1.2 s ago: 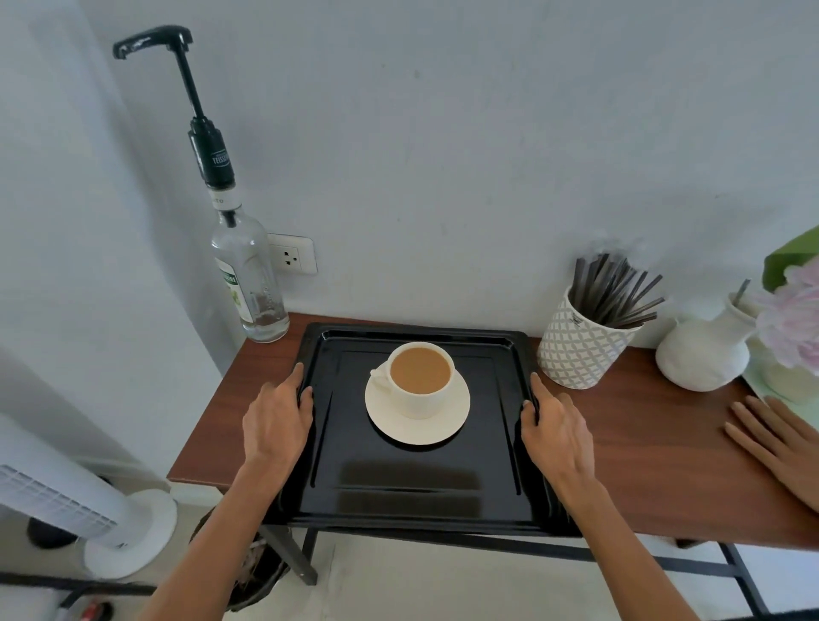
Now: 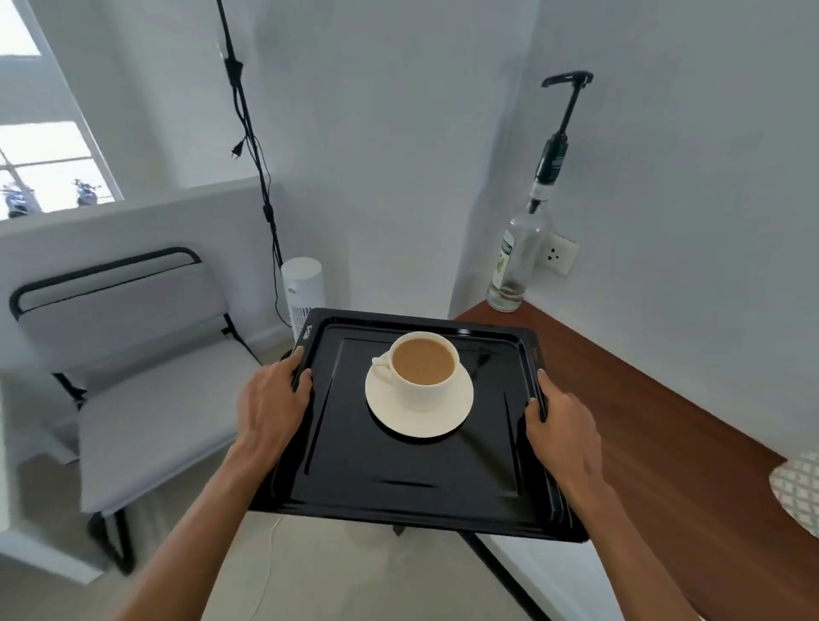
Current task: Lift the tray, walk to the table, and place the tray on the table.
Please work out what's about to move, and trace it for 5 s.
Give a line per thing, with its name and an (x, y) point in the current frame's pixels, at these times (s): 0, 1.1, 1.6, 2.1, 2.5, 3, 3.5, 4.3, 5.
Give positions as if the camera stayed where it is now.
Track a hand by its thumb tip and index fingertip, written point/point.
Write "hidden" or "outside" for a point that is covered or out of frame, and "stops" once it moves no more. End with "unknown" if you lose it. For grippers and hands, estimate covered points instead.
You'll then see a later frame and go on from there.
black tray with coffee cup and saucer: (420, 420) (35, 439) outside outside outside outside outside outside outside
left hand: (304, 368)/(296, 345) outside outside outside outside outside outside outside outside
right hand: (537, 396)/(547, 363) (173, 355)/(176, 326) (19, 353)/(23, 326) outside outside outside outside outside outside

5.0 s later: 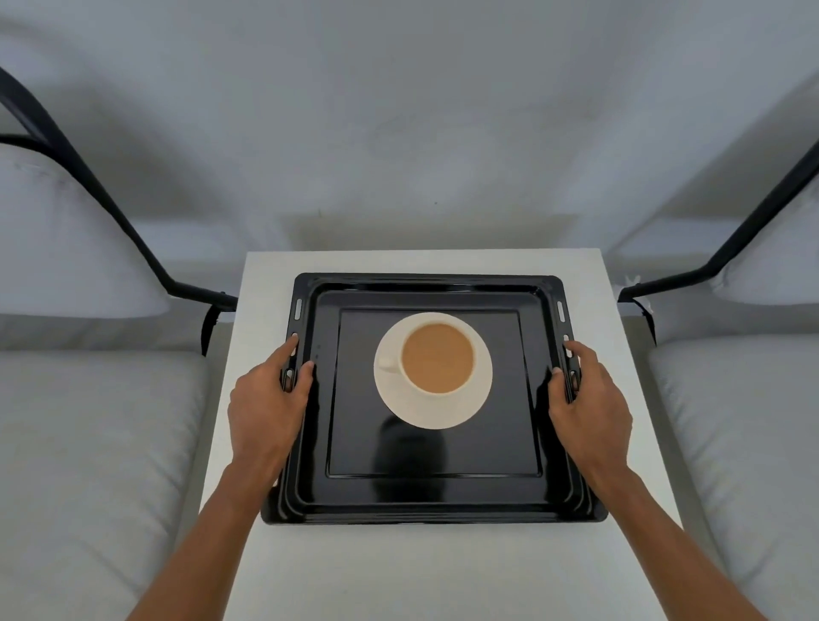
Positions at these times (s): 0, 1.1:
left hand: (309, 361)/(294, 335) (309, 397)/(290, 353)

